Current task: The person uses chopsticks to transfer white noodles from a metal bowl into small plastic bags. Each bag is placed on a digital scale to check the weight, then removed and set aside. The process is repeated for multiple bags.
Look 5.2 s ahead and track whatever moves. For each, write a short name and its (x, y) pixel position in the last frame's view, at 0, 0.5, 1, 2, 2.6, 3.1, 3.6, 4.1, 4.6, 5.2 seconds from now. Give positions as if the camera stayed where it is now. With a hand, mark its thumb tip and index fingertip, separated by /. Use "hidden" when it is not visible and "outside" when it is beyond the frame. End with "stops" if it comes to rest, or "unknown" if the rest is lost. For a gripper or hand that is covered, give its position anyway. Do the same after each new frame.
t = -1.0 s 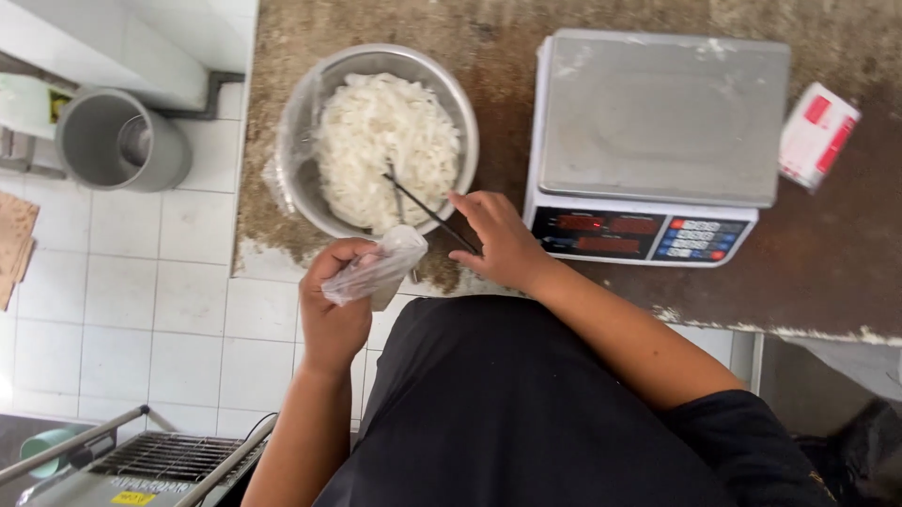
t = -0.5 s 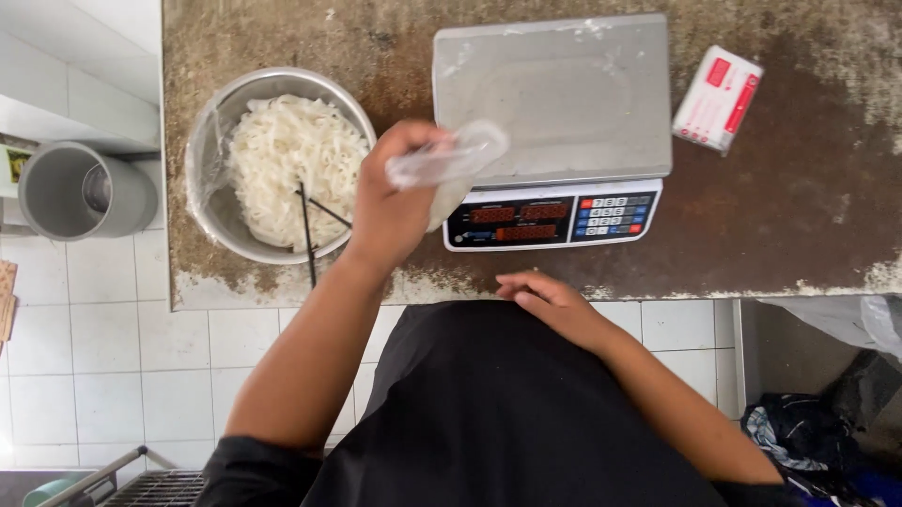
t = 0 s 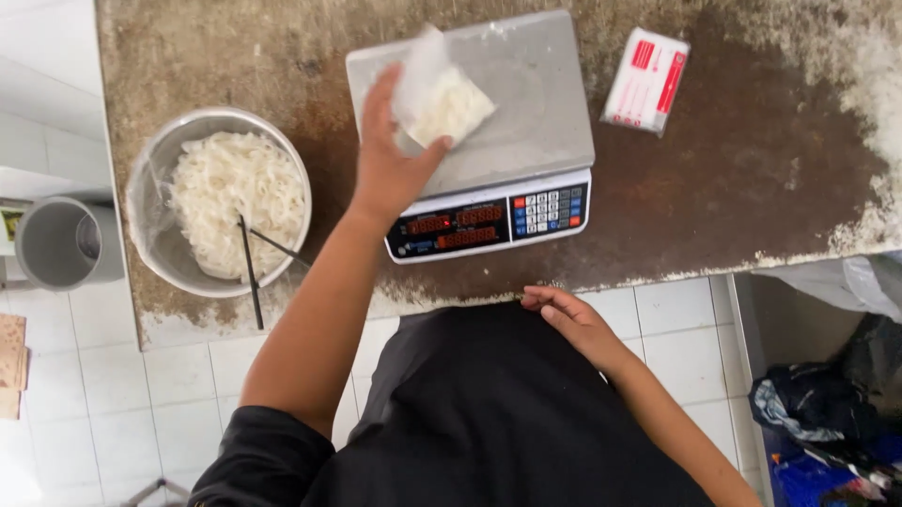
small clear plastic bag of white noodles: (445, 101) (441, 101) (441, 101) (437, 107) (427, 205) (418, 220) (390, 218) (358, 228) (385, 281) (389, 232)
left hand: (446, 141)/(397, 69) (421, 335)/(409, 300) (412, 367)/(406, 355) (359, 379)/(355, 368) (379, 311)/(328, 205) (385, 287)/(364, 248) (359, 284)/(324, 254) (412, 298)/(394, 239) (378, 272)/(362, 279) (347, 236)/(365, 247)
right hand: (542, 309)/(525, 290) (549, 307)/(526, 307) (542, 305)/(528, 311) (392, 79)/(370, 49) (403, 201)/(376, 198) (351, 196)/(355, 29) (357, 115)/outside (299, 276)/(295, 264) (363, 326)/(290, 239) (427, 259)/(417, 156)

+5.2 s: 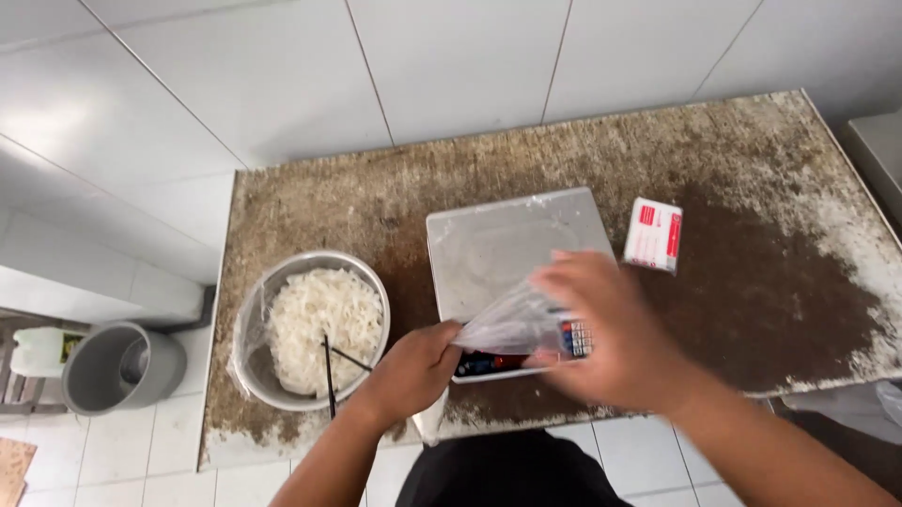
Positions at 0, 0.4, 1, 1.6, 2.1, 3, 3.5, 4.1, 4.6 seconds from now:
small clear plastic bag of white noodles: (472, 345) (469, 348) (530, 396) (498, 290) (525, 307) (535, 341) (562, 353) (754, 289) (754, 289)
left hand: (458, 342)/(467, 352) (476, 344)/(476, 337) (554, 375)/(569, 382) (523, 296)/(524, 294) (554, 294)/(559, 302) (576, 313)/(579, 317) (599, 337)/(601, 339) (499, 429)/(510, 415) (426, 484)/(443, 474)
right hand: (534, 355)/(532, 281) (539, 366)/(532, 363) (537, 359)/(547, 361) (536, 323)/(530, 279) (568, 298)/(553, 289) (590, 310)/(594, 309) (634, 325)/(621, 326) (859, 263)/(849, 260) (551, 461)/(531, 448)

